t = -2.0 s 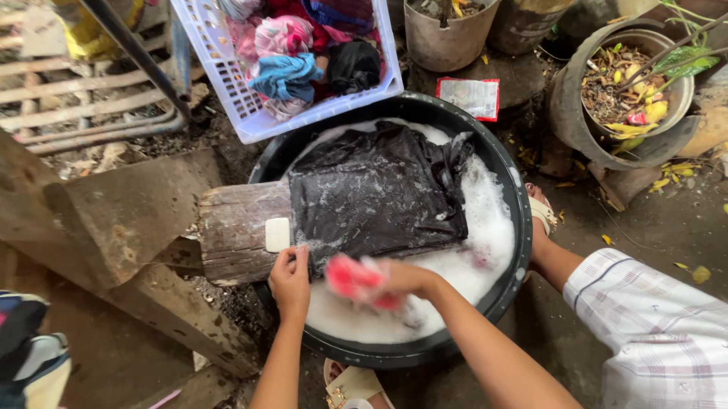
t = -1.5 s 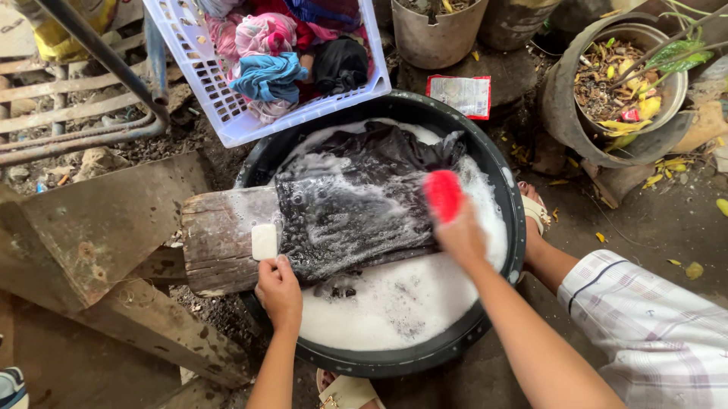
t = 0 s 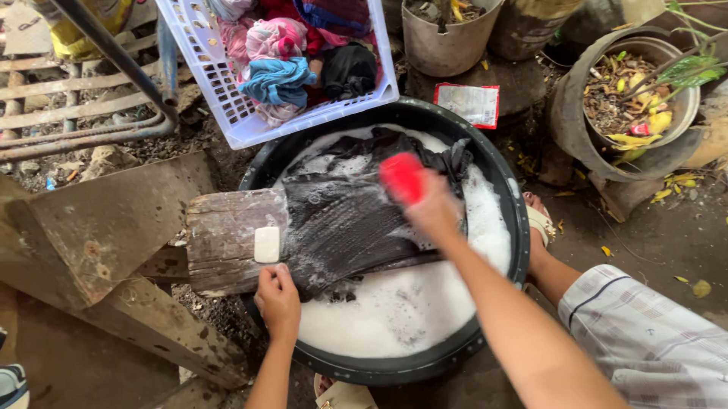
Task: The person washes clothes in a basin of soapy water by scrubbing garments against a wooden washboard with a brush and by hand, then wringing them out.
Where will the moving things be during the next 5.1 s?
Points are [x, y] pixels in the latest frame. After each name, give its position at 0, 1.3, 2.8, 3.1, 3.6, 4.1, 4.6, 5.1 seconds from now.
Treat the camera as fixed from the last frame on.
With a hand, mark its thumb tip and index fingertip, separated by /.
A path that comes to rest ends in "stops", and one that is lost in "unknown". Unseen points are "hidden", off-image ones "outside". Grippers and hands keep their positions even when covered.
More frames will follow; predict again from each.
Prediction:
black garment: [362, 216] [370, 217] [380, 223] [383, 222] [394, 214] stops
red scrub brush: [403, 180] [463, 190] [394, 298] [383, 299] [317, 231] [310, 235] [312, 238] [309, 245]
left hand: [282, 266]/[282, 277] [312, 255]/[310, 258] [294, 243]/[283, 241] [291, 241]/[291, 248] [283, 246]/[283, 252] [283, 248]/[283, 251] [282, 246]/[282, 251] [289, 247]/[288, 251]
right hand: [397, 194]/[419, 172] [452, 204]/[478, 196] [409, 308]/[407, 290] [391, 316]/[393, 302] [317, 244]/[323, 209] [312, 253]/[326, 217] [416, 220]/[430, 202] [445, 224]/[463, 210]

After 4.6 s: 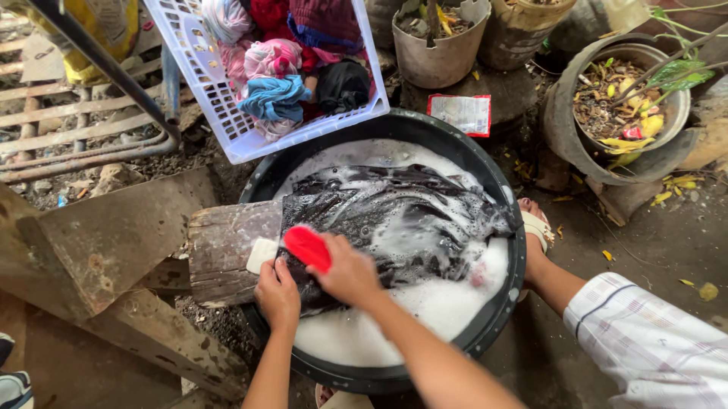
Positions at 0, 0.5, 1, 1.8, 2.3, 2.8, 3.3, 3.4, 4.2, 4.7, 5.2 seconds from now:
black garment: [387, 225] [387, 227] [374, 231] [379, 234] [390, 228] [370, 238] [371, 238] [376, 240] [380, 249] [383, 246] [405, 229]
red scrub brush: [308, 249] [306, 255] [467, 200] [383, 316] [329, 256] [439, 193] [439, 197] [455, 198] [398, 325] [380, 313] [343, 227]
left hand: [279, 258]/[279, 262] [285, 258]/[285, 262] [318, 263]/[294, 264] [306, 253]/[277, 254] [287, 255]/[286, 260] [279, 253]/[276, 260] [281, 257]/[282, 263] [284, 254]/[288, 256] [303, 279]/[288, 276] [296, 245]/[287, 248] [303, 246]/[290, 250]
right hand: [410, 228]/[424, 210] [440, 231]/[457, 217] [463, 213]/[487, 192] [398, 327]/[397, 308] [333, 272]/[328, 250] [420, 201]/[446, 191] [433, 207]/[452, 188] [453, 211]/[473, 190] [415, 337]/[406, 312] [399, 330]/[395, 311] [337, 235]/[352, 205]

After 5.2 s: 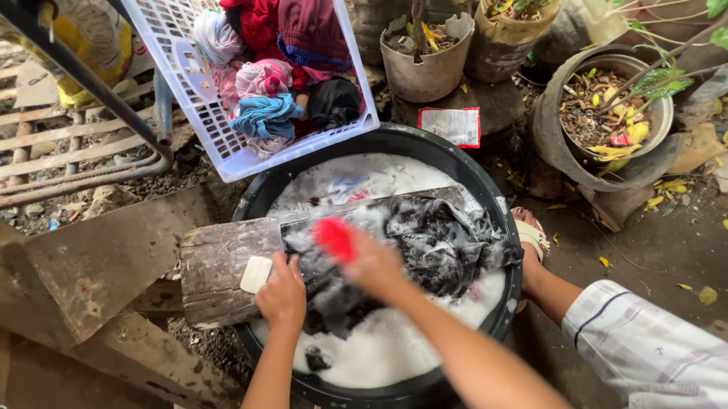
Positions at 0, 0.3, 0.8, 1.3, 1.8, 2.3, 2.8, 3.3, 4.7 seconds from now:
black garment: [398, 241] [363, 263] [377, 261] [368, 275] [345, 224] [340, 188] [363, 236] [364, 240] [376, 229]
red scrub brush: [336, 241] [406, 214] [439, 215] [498, 178] [626, 51] [526, 99] [400, 325] [365, 318] [336, 251]
left hand: [296, 260]/[283, 265] [292, 260]/[284, 267] [293, 264]/[286, 267] [224, 249]/[226, 254] [57, 122]/[50, 143] [136, 172]/[128, 185] [303, 319]/[286, 315] [291, 293]/[297, 289] [265, 301]/[279, 280]
right hand: [329, 249]/[344, 219] [405, 235]/[418, 217] [430, 228]/[457, 214] [490, 174]/[479, 171] [612, 51]/[591, 32] [510, 114]/[513, 83] [420, 336]/[411, 309] [390, 343]/[364, 322] [339, 271]/[341, 236]

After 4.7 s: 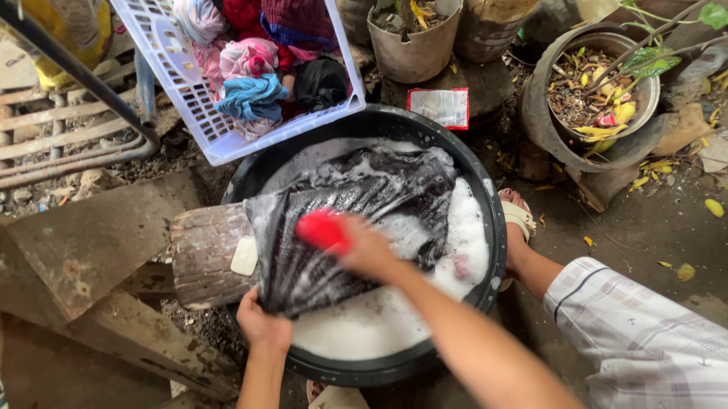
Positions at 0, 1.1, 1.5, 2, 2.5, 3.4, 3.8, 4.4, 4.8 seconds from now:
black garment: [364, 210] [345, 223] [360, 238] [359, 233] [380, 220] [369, 223] [365, 236] [346, 237] [362, 232]
red scrub brush: [324, 232] [460, 155] [404, 279] [377, 300] [343, 231] [320, 208] [451, 180] [401, 300] [295, 247]
left hand: [254, 281]/[268, 261] [235, 241]/[259, 235] [277, 298]/[277, 288] [281, 252]/[280, 252] [260, 264]/[260, 268] [263, 261]/[264, 266] [271, 259]/[273, 269] [240, 243]/[240, 240] [285, 264]/[268, 268]
right hand: [327, 251]/[329, 217] [449, 162]/[462, 154] [418, 302]/[407, 266] [393, 315]/[390, 295] [350, 244]/[370, 242] [327, 229]/[337, 203] [446, 191]/[467, 169] [417, 309]/[411, 297] [295, 256]/[310, 233]

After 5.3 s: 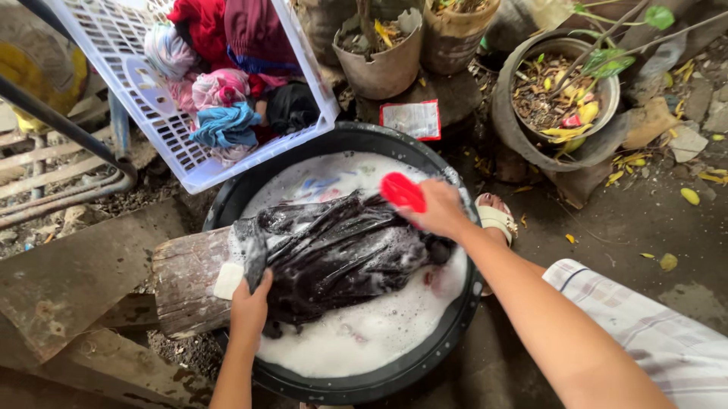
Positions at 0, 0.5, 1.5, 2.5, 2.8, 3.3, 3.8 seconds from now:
black garment: [341, 256] [289, 257] [276, 282] [317, 246] [308, 235] [316, 251] [340, 189]
red scrub brush: [403, 193] [395, 212] [451, 242] stops
left hand: [269, 274]/[264, 280] [156, 218]/[165, 222] [355, 297]/[339, 288] [248, 180]/[256, 183] outside/[109, 77] [86, 194]/[69, 183] outside/[57, 84]
right hand: [399, 215]/[412, 199] [391, 218]/[382, 207] [386, 278]/[390, 264] [353, 157]/[352, 95] [463, 74]/outside outside outside

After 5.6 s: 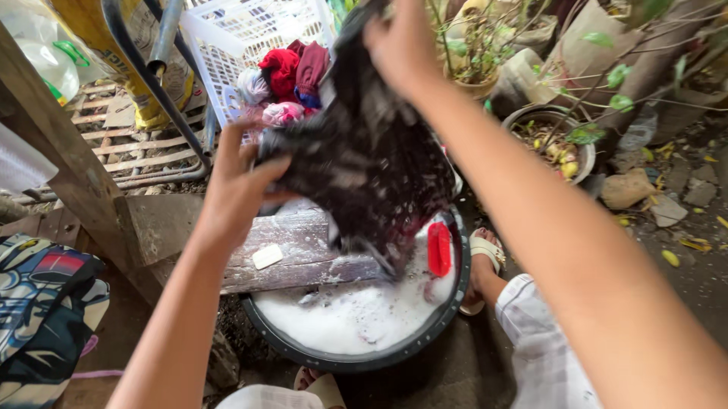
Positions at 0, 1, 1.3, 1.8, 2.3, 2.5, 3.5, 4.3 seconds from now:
black garment: [364, 153] [356, 245] [352, 241] [356, 243] [365, 241] [368, 238] [373, 237] [356, 241]
red scrub brush: [439, 249] [423, 237] [414, 232] [390, 226] [351, 305] [343, 293] [296, 225] [393, 206]
left hand: [282, 166]/[264, 135] [272, 261]/[258, 258] [272, 245]/[263, 237] [284, 282]/[275, 279] [301, 268]/[292, 264] [299, 264]/[293, 264] [292, 264]/[290, 269] [291, 265]/[288, 270]
right hand: [354, 46]/[355, 18] [420, 243]/[436, 247] [416, 265]/[432, 242] [401, 259]/[408, 245] [368, 334]/[365, 308] [366, 343]/[358, 318] [314, 252]/[327, 231] [394, 229]/[407, 219]

